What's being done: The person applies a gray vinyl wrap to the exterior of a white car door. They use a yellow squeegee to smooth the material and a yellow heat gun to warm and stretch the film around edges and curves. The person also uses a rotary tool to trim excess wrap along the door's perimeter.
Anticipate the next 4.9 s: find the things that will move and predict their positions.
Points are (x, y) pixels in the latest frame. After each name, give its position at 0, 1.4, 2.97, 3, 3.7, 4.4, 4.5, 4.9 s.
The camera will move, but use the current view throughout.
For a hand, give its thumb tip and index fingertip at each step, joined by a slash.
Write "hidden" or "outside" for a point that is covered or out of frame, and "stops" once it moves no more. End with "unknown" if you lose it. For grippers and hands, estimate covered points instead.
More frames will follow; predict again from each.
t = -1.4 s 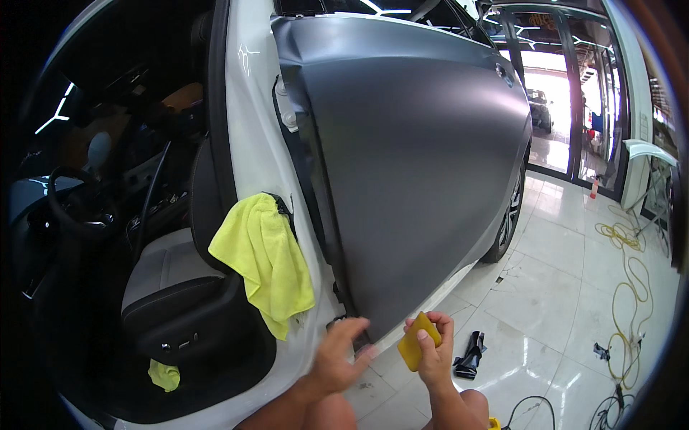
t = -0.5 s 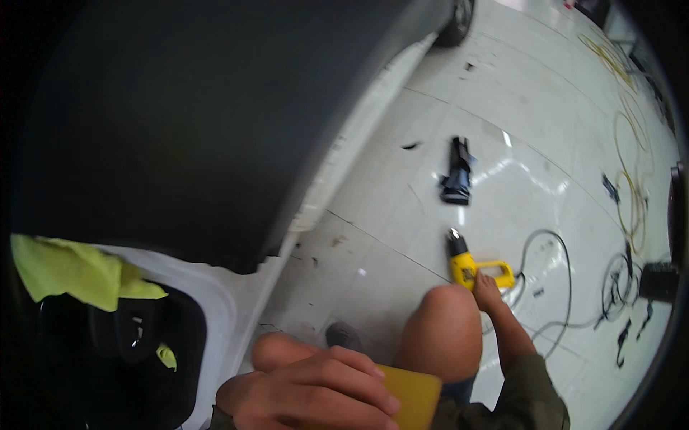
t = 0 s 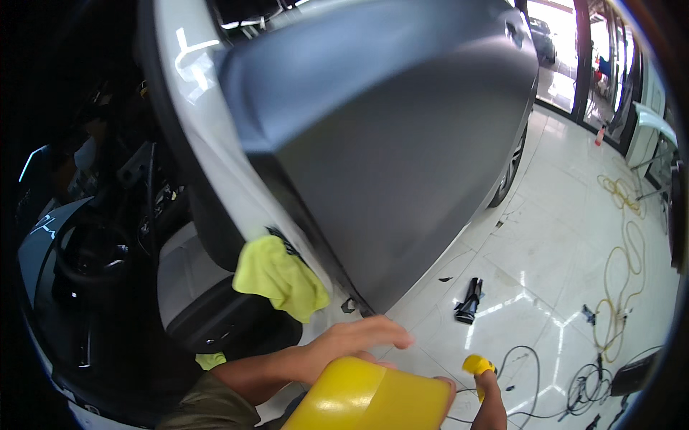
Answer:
yellow heat gun: (478, 369) hidden (579, 278) (577, 280) (569, 296) (483, 394) (481, 394) (476, 381)
left hand: (386, 365)/(405, 333) (279, 184)/(315, 170) (248, 176)/(282, 166) (248, 176)/(282, 166) (247, 197)/(276, 184) (268, 422)/(256, 411) (266, 426)/(253, 415) (255, 401)/(247, 397)

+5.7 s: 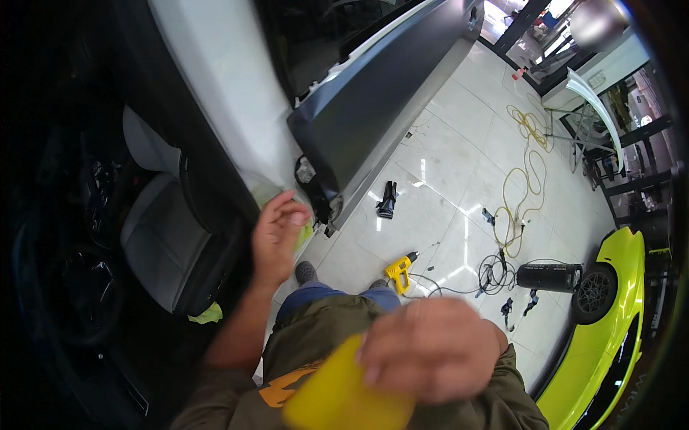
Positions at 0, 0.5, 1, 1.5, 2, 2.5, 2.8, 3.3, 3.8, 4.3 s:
yellow squeegee: (347, 392) (423, 229) (376, 210) (376, 197) (379, 197) (372, 197) (370, 196) (379, 202) (369, 204) (370, 203)
left hand: (294, 213)/(288, 195) (328, 202)/(293, 168) (329, 202)/(301, 166) (330, 200)/(311, 167) (327, 195)/(314, 165) (327, 199)/(311, 167) (329, 198)/(313, 166) (335, 203)/(312, 165) (331, 201)/(315, 165) (330, 195)/(306, 157)
right hand: (410, 392)/(388, 376) (417, 237)/(416, 189) (370, 213)/(370, 194) (359, 201)/(365, 194) (359, 203)/(364, 196) (352, 204)/(357, 194) (348, 203)/(355, 192) (361, 209)/(366, 198) (351, 212)/(356, 200) (351, 210)/(358, 199)

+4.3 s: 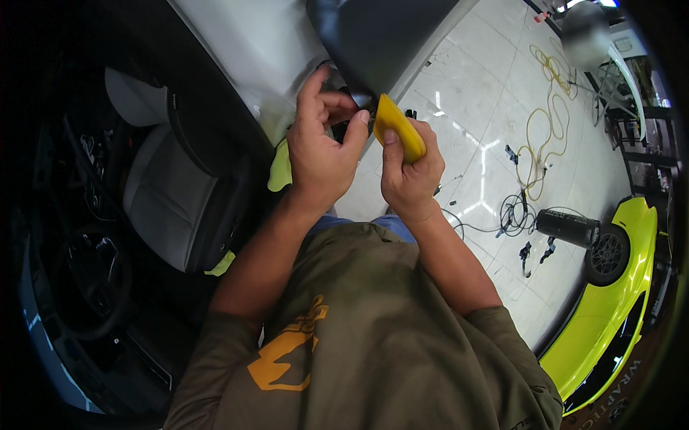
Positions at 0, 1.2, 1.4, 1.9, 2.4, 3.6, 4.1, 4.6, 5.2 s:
yellow squeegee: (397, 129) (398, 130) (390, 126) (396, 127) (386, 123) (398, 108) (397, 111) (394, 129) (392, 126)
left hand: (361, 115)/(326, 69) (359, 108)/(330, 70) (359, 109)/(332, 70) (354, 101)/(324, 64) (355, 103)/(326, 66) (351, 101)/(322, 63) (359, 107)/(322, 65) (360, 117)/(324, 76) (354, 115)/(327, 80)
right hand: (387, 133)/(395, 120) (387, 136)/(394, 119) (382, 138)/(390, 123) (389, 139)/(396, 121) (383, 137)/(388, 117) (389, 117)/(398, 105) (391, 124)/(399, 112) (389, 138)/(396, 121) (384, 132)/(389, 121)

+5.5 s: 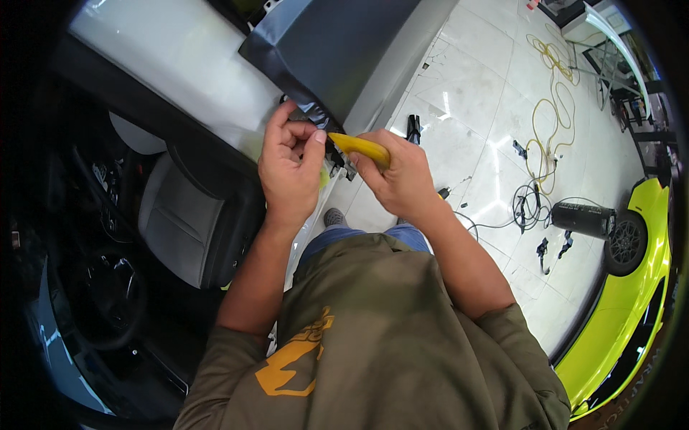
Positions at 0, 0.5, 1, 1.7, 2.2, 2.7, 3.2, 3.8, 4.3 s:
left hand: (321, 136)/(293, 103) (334, 142)/(297, 108) (326, 147)/(293, 115) (331, 147)/(306, 108) (328, 141)/(297, 103) (326, 146)/(295, 105) (323, 145)/(284, 105) (312, 144)/(281, 108) (317, 148)/(283, 111)
right hand: (358, 155)/(361, 141) (363, 156)/(367, 143) (358, 159)/(362, 147) (346, 152)/(353, 141) (345, 151)/(355, 138) (347, 153)/(355, 140) (341, 153)/(351, 137) (346, 157)/(349, 142) (355, 159)/(360, 145)

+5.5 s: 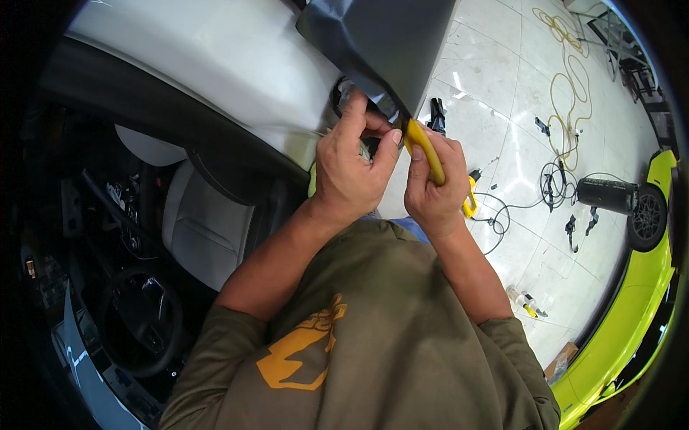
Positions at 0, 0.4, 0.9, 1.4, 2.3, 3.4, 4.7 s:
yellow squeegee: (424, 149) (424, 149) (433, 150) (439, 156) (421, 145) (409, 141) (414, 139)
left hand: (393, 135)/(366, 82) (397, 135)/(372, 83) (402, 134)/(373, 86) (391, 130)/(369, 90) (388, 145)/(356, 111) (375, 142)/(331, 109) (369, 143)/(330, 109)
right hand: (412, 146)/(423, 129) (412, 146)/(422, 129) (427, 147)/(430, 135) (431, 153)/(432, 139) (407, 149)/(413, 133) (404, 146)/(402, 133) (403, 143)/(406, 132)

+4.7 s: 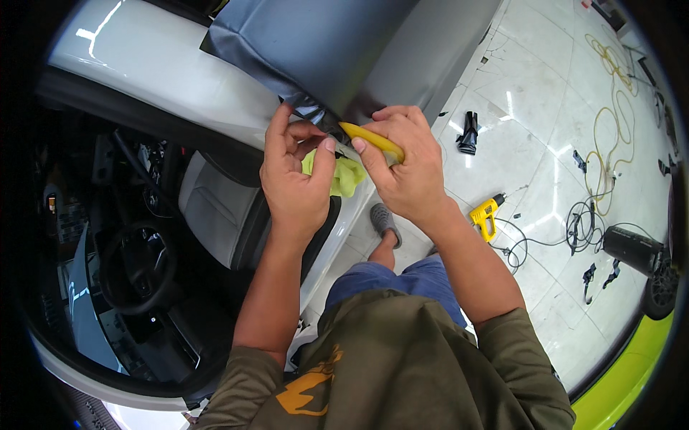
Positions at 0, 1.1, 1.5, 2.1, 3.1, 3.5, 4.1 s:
yellow squeegee: (372, 141) (388, 156) (386, 163) (371, 129) (350, 104) (352, 90) outside
left hand: (328, 140)/(293, 104) (347, 146)/(323, 105) (338, 155)/(322, 110) (327, 116)/(296, 85) (326, 101)/(297, 73) (309, 76)/(289, 76) (288, 75)/(274, 65)
right hand: (359, 144)/(364, 132) (382, 156)/(382, 141) (374, 167)/(371, 153) (361, 132)/(366, 115) (340, 113)/(348, 97) (335, 73)/(353, 65) outside

